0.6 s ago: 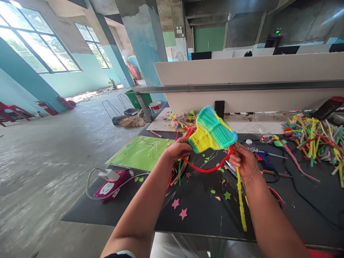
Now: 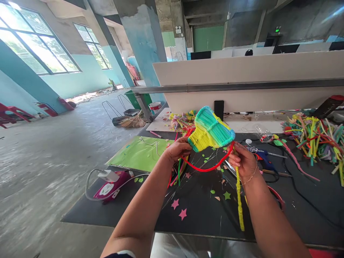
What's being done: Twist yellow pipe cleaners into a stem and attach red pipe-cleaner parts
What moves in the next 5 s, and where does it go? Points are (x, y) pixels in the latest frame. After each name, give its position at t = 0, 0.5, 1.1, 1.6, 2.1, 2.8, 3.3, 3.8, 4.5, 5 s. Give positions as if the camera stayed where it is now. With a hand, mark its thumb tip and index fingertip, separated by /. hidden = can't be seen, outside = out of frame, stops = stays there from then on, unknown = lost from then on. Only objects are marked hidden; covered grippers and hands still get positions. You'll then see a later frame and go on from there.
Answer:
teal and yellow pipe-cleaner fan: (211, 130) (210, 130) (215, 136) (214, 120) (210, 123) (208, 138) stops
yellow pipe-cleaner stem with wire loop: (239, 192) (234, 191) (234, 191) (233, 194) (234, 195) (233, 191) (237, 200) (231, 193) stops
red pipe cleaner: (205, 171) (206, 176) (208, 180) (207, 161) (206, 157) (210, 162) (210, 181) (206, 177) (208, 172) (220, 153)
left hand: (192, 149)/(195, 146) (192, 153)/(197, 148) (192, 158)/(199, 151) (197, 137)/(201, 134) (198, 137)/(201, 135) (197, 145)/(203, 139) (228, 153)/(228, 153) (218, 150)/(216, 154) (214, 150)/(212, 150) (218, 158)/(218, 159)
right hand: (234, 146)/(234, 148) (230, 145)/(232, 144) (232, 145)/(233, 143) (233, 143)/(233, 140) (232, 143)/(231, 142) (235, 145)/(233, 142) (229, 153)/(226, 150) (220, 153)/(221, 150) (223, 151)/(223, 149) (222, 151)/(222, 153)

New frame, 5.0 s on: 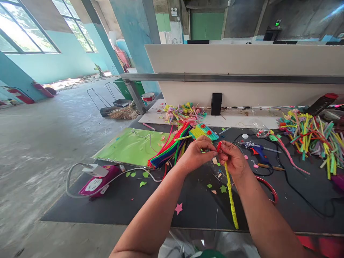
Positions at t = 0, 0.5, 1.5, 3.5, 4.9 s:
red pipe cleaner: (219, 147) (204, 183) (201, 178) hidden hidden
left hand: (218, 153)/(218, 153) (214, 148)/(215, 149) (213, 142)/(211, 146) unknown
right hand: (221, 145)/(221, 147) (217, 151)/(217, 148) (221, 144)/(218, 141) (169, 160)/(163, 154) (241, 223)/(223, 213)

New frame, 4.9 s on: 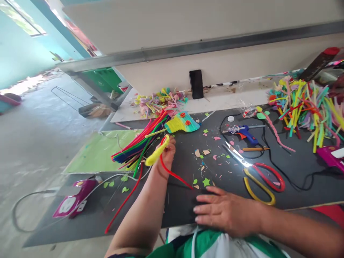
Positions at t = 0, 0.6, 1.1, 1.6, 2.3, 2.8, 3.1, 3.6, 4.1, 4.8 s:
yellow pipe-cleaner stem with wire loop: hidden (144, 161) (209, 175) (205, 184) (197, 185) (192, 183) (194, 174) (191, 171) (190, 174) (185, 178)
red pipe cleaner: hidden (164, 171) (176, 171) (183, 172) (185, 162) (190, 150) (192, 143) (178, 166) (172, 154) (197, 147)
right hand: (217, 221)/(198, 217) (206, 162)/(202, 150) (187, 137)/(184, 143) (189, 146)/(192, 149) (193, 143)/(195, 143) (195, 142)/(196, 139) (202, 135)/(204, 134) (201, 134)/(204, 134) (200, 135)/(203, 133) (202, 137)/(200, 127)

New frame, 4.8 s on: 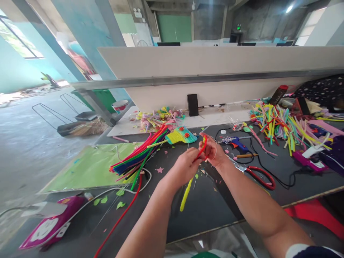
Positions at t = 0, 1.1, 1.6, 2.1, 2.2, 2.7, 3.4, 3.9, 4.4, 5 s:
yellow pipe-cleaner stem with wire loop: (191, 181) (214, 192) (196, 196) (188, 198) (190, 197) (201, 198) (201, 197) (204, 182) (202, 193) (184, 203)
red pipe cleaner: (202, 150) (206, 167) (198, 165) (187, 165) (189, 164) (189, 170) (190, 160) (200, 137) (190, 151) (202, 141)
left hand: (202, 161)/(206, 162) (199, 154)/(200, 153) (189, 141)/(190, 146) (185, 146)/(186, 150) (185, 146)/(186, 151) (187, 152)/(189, 155) (178, 153)/(187, 152) (192, 156)/(194, 148) (191, 159)/(190, 158) (196, 166)/(196, 165)
right hand: (205, 142)/(202, 134) (204, 147)/(202, 142) (220, 135)/(218, 130) (198, 149)/(198, 150) (191, 158)/(192, 158) (191, 164)/(194, 159) (193, 166)/(193, 158) (201, 146)/(202, 147) (193, 159)/(197, 161) (200, 150)/(201, 151)

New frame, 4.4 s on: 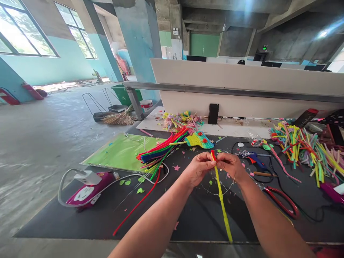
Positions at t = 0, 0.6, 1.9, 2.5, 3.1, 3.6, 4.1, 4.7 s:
yellow pipe-cleaner stem with wire loop: (221, 197) (203, 203) (223, 202) (230, 207) (226, 212) (238, 173) (281, 161) (254, 211)
red pipe cleaner: (214, 156) (224, 148) (212, 136) (193, 136) (173, 136) (175, 139) (193, 167) (181, 145)
left hand: (216, 162)/(213, 162) (220, 170)/(218, 169) (226, 169)/(223, 171) (226, 157)/(228, 160) (214, 166)/(213, 166) (204, 132)/(201, 131) (215, 149)/(211, 150) (214, 162)/(213, 162)
right hand: (215, 164)/(218, 166) (222, 157)/(222, 158) (224, 157)/(223, 158) (227, 161)/(228, 163) (227, 158)/(221, 163) (231, 180)/(213, 159) (255, 176)/(231, 148) (216, 163)/(218, 163)

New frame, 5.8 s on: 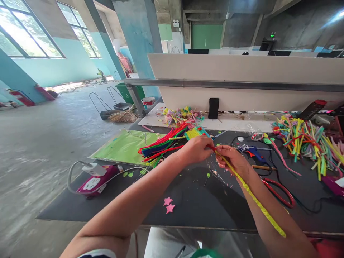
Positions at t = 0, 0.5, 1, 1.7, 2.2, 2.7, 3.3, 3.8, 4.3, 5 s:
yellow pipe-cleaner stem with wire loop: (249, 191) (249, 193) (245, 190) (245, 195) (241, 205) (239, 207) (242, 203) (238, 209) (237, 208) (238, 204)
red pipe cleaner: (173, 149) (169, 157) (170, 163) (174, 146) (169, 133) (189, 157) (168, 130) (167, 137) (161, 140) (207, 149)
left hand: (211, 150)/(213, 151) (208, 150)/(212, 152) (215, 153)/(213, 150) (212, 149)/(211, 153) (208, 155)/(206, 159) (208, 157)/(206, 160) (209, 151)/(205, 154) (211, 149)/(205, 152) (211, 157)/(203, 157) (209, 154)/(209, 154)
right hand: (218, 150)/(216, 151) (216, 153)/(215, 152) (217, 151)/(216, 150) (216, 153)/(216, 151) (210, 157)/(213, 157) (209, 161)/(211, 160) (211, 158)/(214, 158) (209, 158)/(214, 158) (208, 159)/(212, 157) (210, 156)/(213, 158)

